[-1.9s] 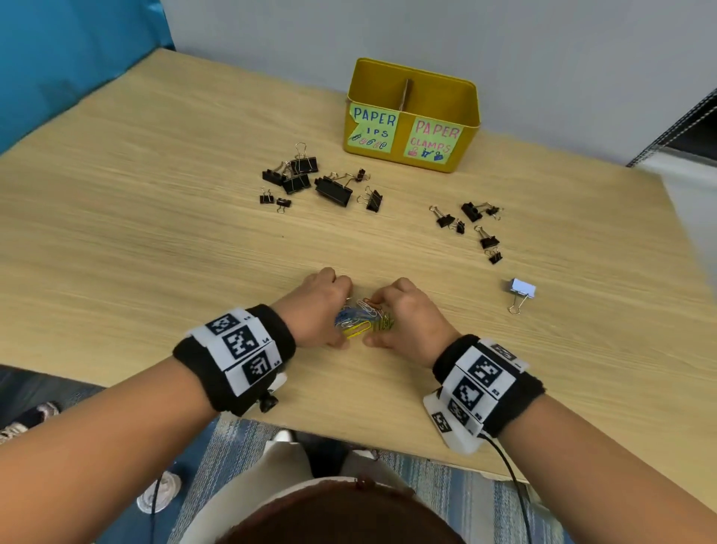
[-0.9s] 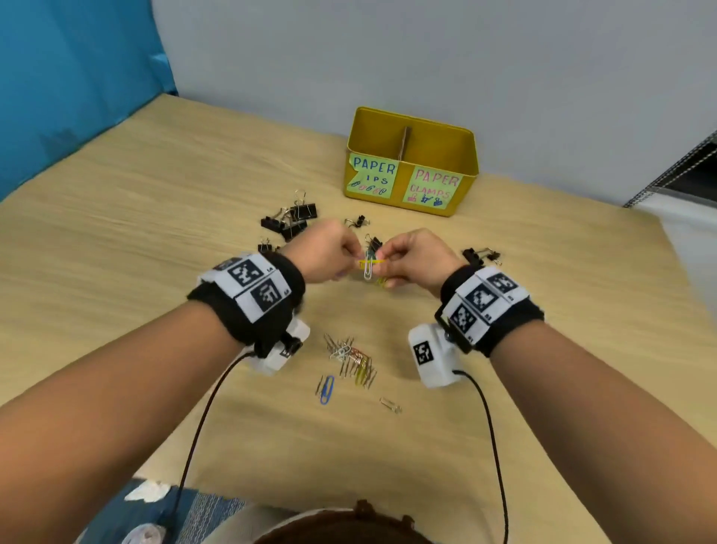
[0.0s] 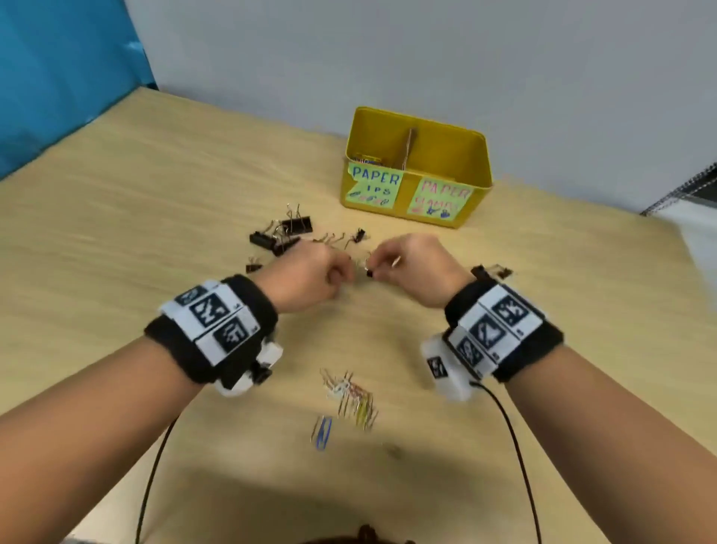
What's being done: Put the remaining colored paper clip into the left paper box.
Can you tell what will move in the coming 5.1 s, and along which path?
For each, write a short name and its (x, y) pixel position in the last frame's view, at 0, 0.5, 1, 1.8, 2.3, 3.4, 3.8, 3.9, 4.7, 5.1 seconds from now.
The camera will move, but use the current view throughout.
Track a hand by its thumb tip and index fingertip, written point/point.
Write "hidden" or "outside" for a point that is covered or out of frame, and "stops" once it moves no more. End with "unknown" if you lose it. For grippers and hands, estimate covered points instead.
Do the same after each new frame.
small bunch of yellow and silver paper clips: (357, 403) (370, 433) (356, 433) (376, 379) (405, 110) hidden hidden hidden hidden hidden
blue paper clip: (323, 432) (323, 432) (323, 432) (323, 432) (323, 432) (311, 428) (310, 437) (311, 435) (313, 438) (343, 457)
bunch of silver paper clips: hidden hidden hidden (347, 437) (347, 437) (347, 437) (345, 438) (344, 438) (374, 445) (390, 449)
left hand: (336, 281)/(355, 277) (332, 444)/(348, 393) (331, 443)/(333, 422) (329, 402)/(325, 394) (376, 150)/(373, 134) (305, 441)/(309, 417) (297, 423)/(310, 420) (299, 425)/(309, 420) (295, 424)/(306, 424) (334, 452)/(339, 447)
right hand: (381, 264)/(368, 264) (380, 437)/(355, 409) (361, 440)/(356, 424) (375, 387)/(369, 376) (397, 126)/(407, 113) (352, 398)/(346, 391) (359, 418)/(353, 416) (351, 428)/(347, 421) (343, 438)/(342, 425) (389, 437)/(390, 438)

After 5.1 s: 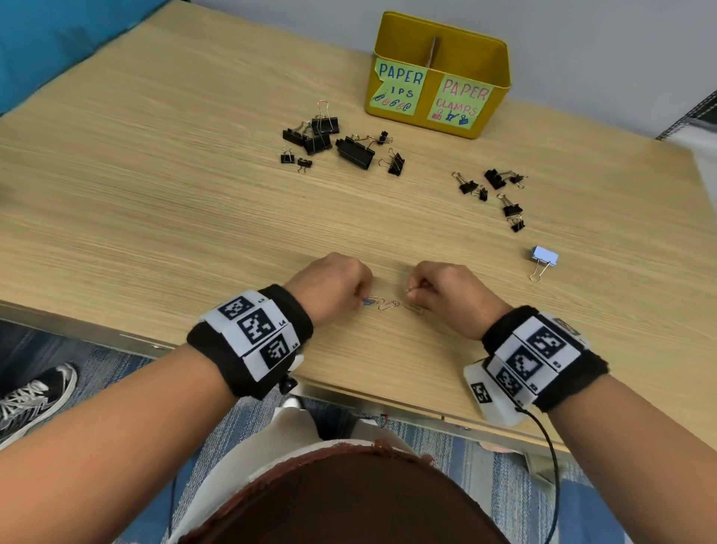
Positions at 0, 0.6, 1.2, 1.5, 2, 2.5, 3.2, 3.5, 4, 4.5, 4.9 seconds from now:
blue paper clip: (367, 302) (378, 295) (374, 273) (368, 269) (360, 256) (352, 244) hidden hidden hidden hidden hidden
bunch of silver paper clips: (408, 294) (423, 294) (439, 294) (448, 287) (431, 277) (413, 268) (436, 172) (446, 132) (462, 65) hidden hidden
left hand: (360, 300)/(363, 298) (371, 284)/(377, 283) (368, 275)/(368, 278) (361, 275)/(369, 272) (372, 259)/(360, 267) (346, 254)/(359, 259) (360, 279)/(352, 274) (366, 243)/(352, 252) (381, 65)/(387, 61) outside/(403, 10) (323, 164)/(324, 105)
right hand: (406, 290)/(407, 292) (407, 302)/(408, 298) (431, 276)/(420, 279) (439, 256)/(428, 274) (410, 304)/(416, 303) (406, 270)/(396, 266) (383, 310)/(383, 309) (403, 266)/(404, 277) (458, 54)/(446, 45) outside/(415, 21) (347, 147)/(349, 108)

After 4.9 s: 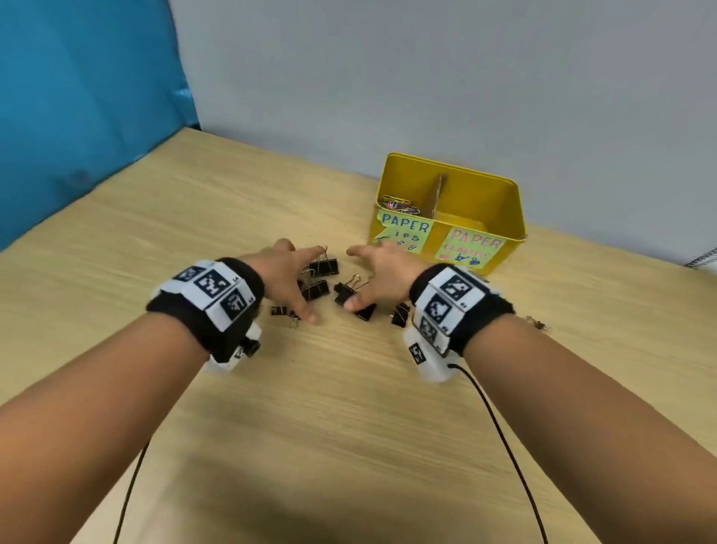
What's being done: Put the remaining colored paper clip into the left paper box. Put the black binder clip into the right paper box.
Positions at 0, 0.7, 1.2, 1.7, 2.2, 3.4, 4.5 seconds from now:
bunch of black binder clips: (316, 278) (338, 278) (463, 172) (465, 200) (466, 223) stops
large black binder clip: (355, 302) (392, 294) (483, 209) hidden hidden hidden hidden
medium black binder clip: (400, 315) (400, 315) (400, 315) (400, 315) (394, 340) (474, 330) hidden
pair of small black binder clips: (285, 312) hidden hidden hidden (296, 314) (476, 226) hidden
bunch of small black binder clips: (511, 344) (511, 344) (511, 344) (511, 344) (511, 344) hidden (527, 379)
left hand: (317, 324)/(323, 247) (343, 297)/(338, 262) (469, 198)/(458, 152) (470, 215)/(474, 200) (290, 335)/(304, 309) (462, 228)/(470, 223) (529, 382)/(526, 360)
right hand: (345, 304)/(350, 251) (384, 316)/(380, 284) (467, 194)/(484, 166) (505, 278)/(498, 269) (386, 353)/(382, 344) (468, 337)/(460, 315) (562, 469)/(562, 416)

